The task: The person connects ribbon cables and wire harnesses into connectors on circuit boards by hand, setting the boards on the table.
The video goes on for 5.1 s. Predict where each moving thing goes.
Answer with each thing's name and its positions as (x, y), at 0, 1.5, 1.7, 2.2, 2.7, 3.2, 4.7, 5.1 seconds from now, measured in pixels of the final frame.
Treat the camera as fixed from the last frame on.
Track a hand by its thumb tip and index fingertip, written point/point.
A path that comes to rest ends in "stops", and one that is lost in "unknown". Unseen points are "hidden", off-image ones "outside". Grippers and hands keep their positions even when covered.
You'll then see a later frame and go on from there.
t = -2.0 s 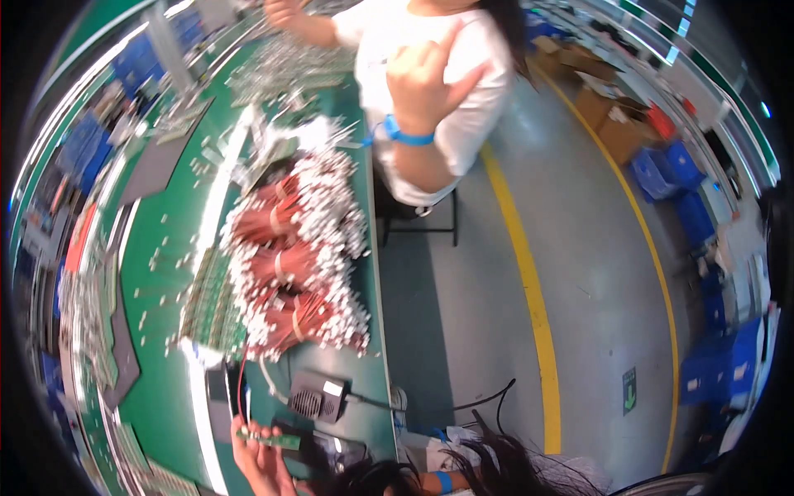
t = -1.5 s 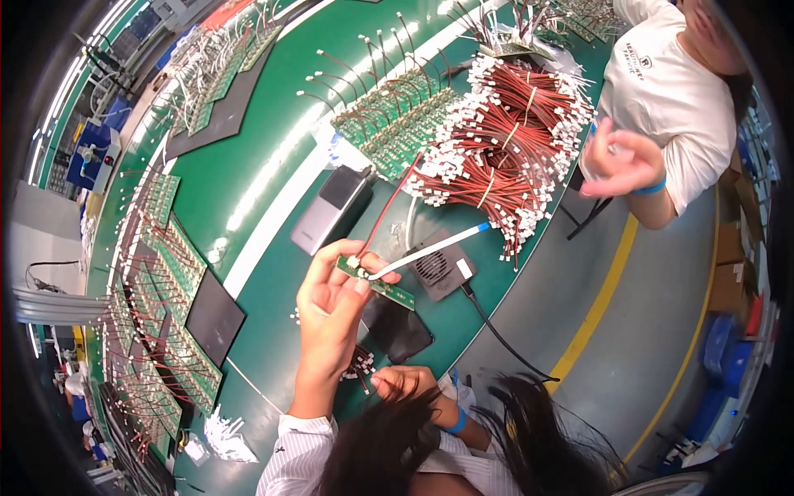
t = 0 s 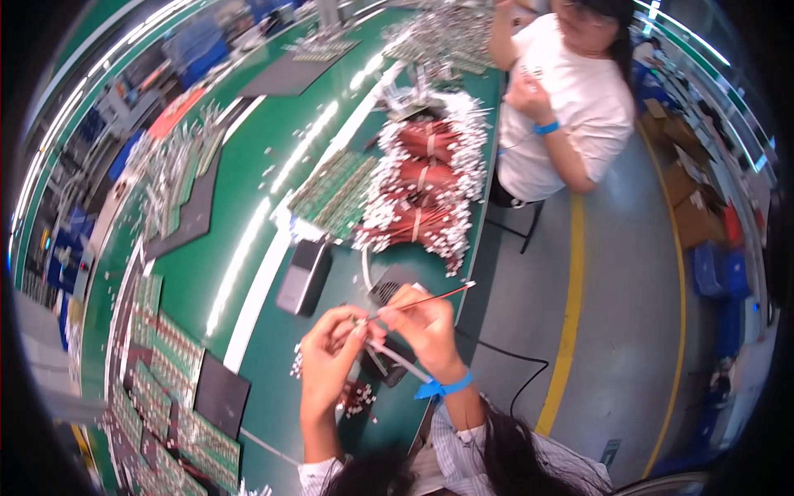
narrow green circuit board with attached cables: (371, 325) (358, 330) (356, 330) (328, 325) (289, 345) (329, 334) (297, 406) (297, 406)
left hand: (364, 326)/(365, 313) (366, 333)/(362, 324) (362, 333)/(360, 324) (339, 322)/(336, 321) (279, 329)/(277, 325) (335, 342)/(323, 322) outside unknown
right hand: (386, 315)/(384, 313) (379, 329)/(377, 321) (377, 329)/(375, 321) (352, 321)/(351, 313) (344, 269)/(350, 263) (386, 274)/(384, 278) outside outside

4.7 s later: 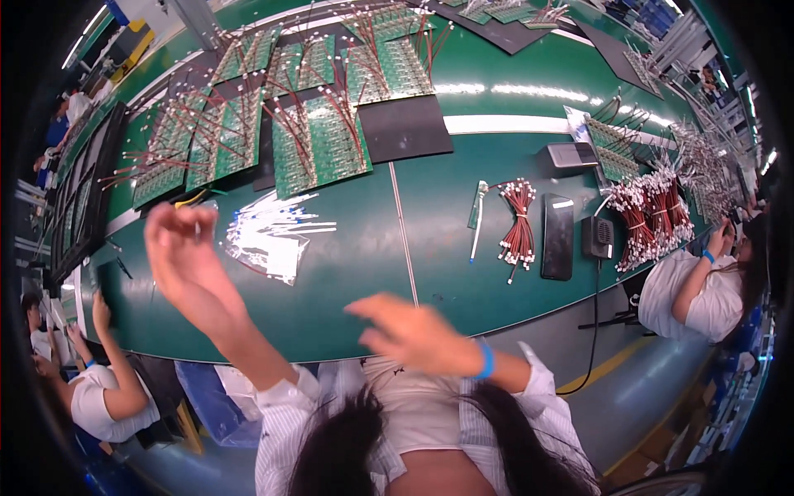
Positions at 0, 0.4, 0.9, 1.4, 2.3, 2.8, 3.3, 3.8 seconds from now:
large green circuit board panel with red wires: (320, 144) (320, 144) (320, 144) (313, 142) (324, 164) (361, 237) (379, 243) (378, 262)
left hand: (162, 238)/(171, 208) (78, 219)/(76, 188) (112, 359)/(107, 350) outside (244, 292)/(261, 276) (255, 257)/(285, 234) (297, 227)/(328, 212) (308, 230)/(332, 214)
right hand: (379, 331)/(372, 305) (322, 371)/(323, 356) (360, 274)/(354, 267) (359, 163)/(355, 168) (362, 173)/(353, 180) (451, 244)/(426, 242) (453, 257)/(438, 249) (465, 236)/(449, 226)

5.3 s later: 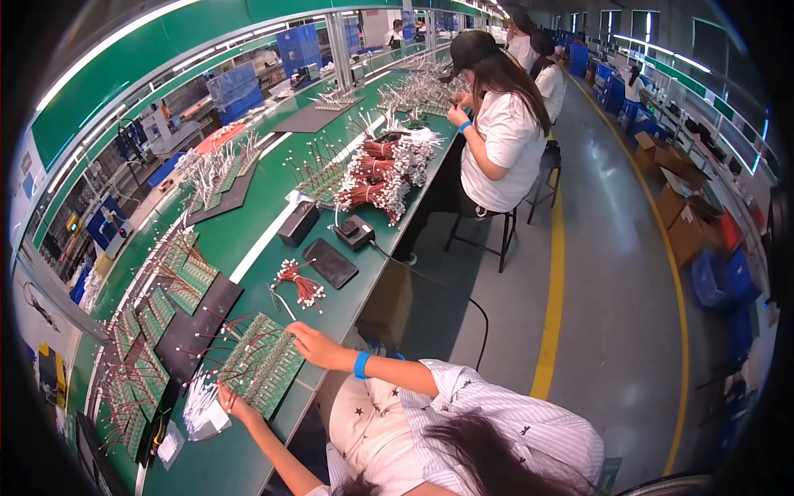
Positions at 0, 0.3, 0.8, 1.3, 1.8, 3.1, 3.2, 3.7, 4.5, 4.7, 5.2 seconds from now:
large green circuit board panel with red wires: (262, 365) (280, 382) (280, 377) (274, 368) (283, 367) (260, 380) (258, 380) (248, 374) (269, 367) (272, 370) (267, 361)
left hand: (222, 387)/(217, 377) (266, 425)/(247, 418) (264, 412)/(239, 405) (249, 398)/(228, 382) (259, 425)/(244, 409) (230, 415)/(230, 408) (230, 419)/(230, 414) (228, 424)/(225, 417) (276, 419)/(272, 415) (289, 427)/(298, 428) (281, 423)/(300, 428)
right hand: (296, 342)/(288, 331) (311, 349)/(298, 337) (311, 345)/(297, 334) (313, 340)/(299, 328) (318, 340)/(302, 327) (293, 321)/(288, 315) (288, 323)/(283, 321) (285, 340)/(277, 329) (280, 329)/(282, 317) (272, 332)/(272, 319) (265, 316)/(258, 306)

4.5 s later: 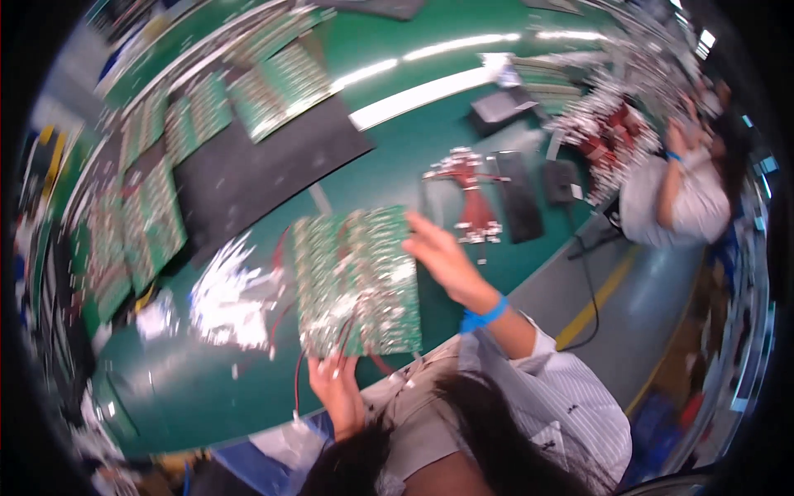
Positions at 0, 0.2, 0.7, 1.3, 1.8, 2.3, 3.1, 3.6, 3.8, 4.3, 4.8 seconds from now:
white flat ribbon cable with blue tip: hidden hidden hidden hidden hidden (218, 260) (195, 285) (214, 332) (208, 329) (323, 164) (287, 169)
left hand: (334, 354)/(326, 340) (340, 359)/(347, 357) (333, 353)/(348, 358) (307, 360)/(324, 359) (210, 298)/(210, 289) (216, 261)/(210, 254) (190, 277)/(185, 274) (262, 356)/(246, 356) (266, 357)/(247, 359) (198, 333)/(166, 320) (306, 323)/(280, 295)
right hand: (406, 244)/(407, 214) (388, 237)/(390, 207) (424, 249)/(412, 216) (581, 467)/(581, 473) (450, 312)/(442, 287) (438, 311)/(427, 280) (482, 286)/(471, 260) (318, 373)/(301, 360) (294, 382)/(289, 368) (328, 211)/(326, 207) (308, 207)/(312, 205)

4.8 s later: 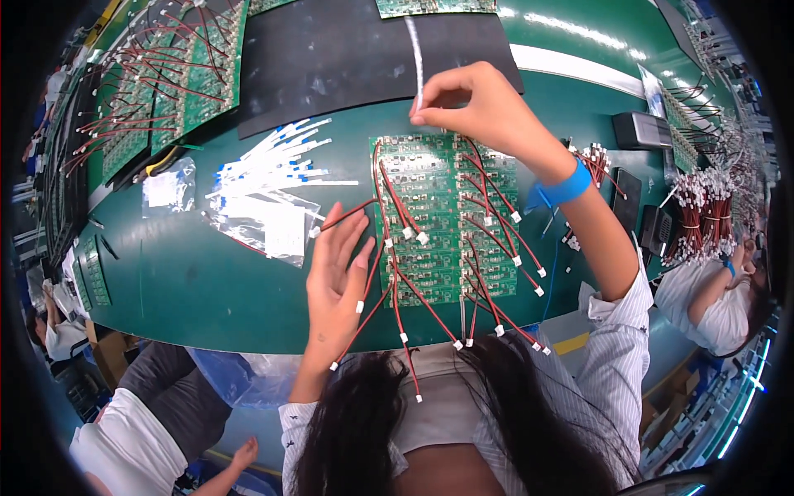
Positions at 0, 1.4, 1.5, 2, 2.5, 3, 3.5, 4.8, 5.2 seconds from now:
large green circuit board panel with red wires: (444, 219) (462, 248) (473, 250) (477, 266) (466, 276) (465, 273) (477, 269) (471, 274) (479, 272)
white flat ribbon cable with blue tip: (417, 62) (486, 51) (514, 56) (541, 67) (514, 63) (512, 67) (524, 75) (497, 83) (510, 91)
left hand: (363, 255)/(340, 208) (393, 191)/(406, 152) (397, 192)/(414, 158) (405, 215)/(430, 167) (400, 223)/(425, 172) (403, 217)/(431, 167) (409, 219)/(438, 166) (410, 224)/(436, 172) (419, 213)/(441, 165)
right hand: (424, 118)/(427, 117) (472, 100)/(481, 107) (476, 110)/(488, 115) (488, 131)/(505, 136) (484, 133)/(494, 136) (483, 133)/(492, 138) (487, 137)/(498, 137) (483, 140)/(498, 141) (492, 139)/(503, 135)

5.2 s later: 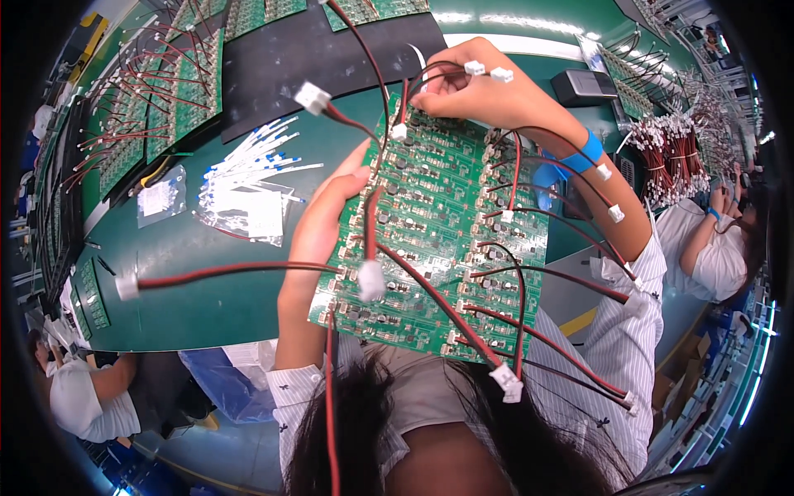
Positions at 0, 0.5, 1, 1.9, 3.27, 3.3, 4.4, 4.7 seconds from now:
large green circuit board panel with red wires: (433, 232) (423, 245) (427, 234) (416, 260) (408, 265) (412, 261) (423, 248) (421, 247)
white flat ribbon cable with blue tip: (422, 64) (408, 71) (409, 60) hidden (405, 80) (410, 80) (403, 66) (408, 63)
left hand: (354, 172)/(375, 138) (353, 177)/(380, 140) (349, 174)/(378, 151) (344, 178)/(370, 167) (345, 175)/(370, 167) (351, 172)/(376, 165) (346, 160)/(368, 160) (344, 158)/(375, 155)
right hand: (414, 107)/(426, 103) (413, 108)/(430, 111) (412, 103)/(429, 109) (396, 117)/(423, 117) (402, 106)/(423, 105) (407, 106)/(427, 105) (397, 96)/(413, 98) (402, 91)/(415, 93)

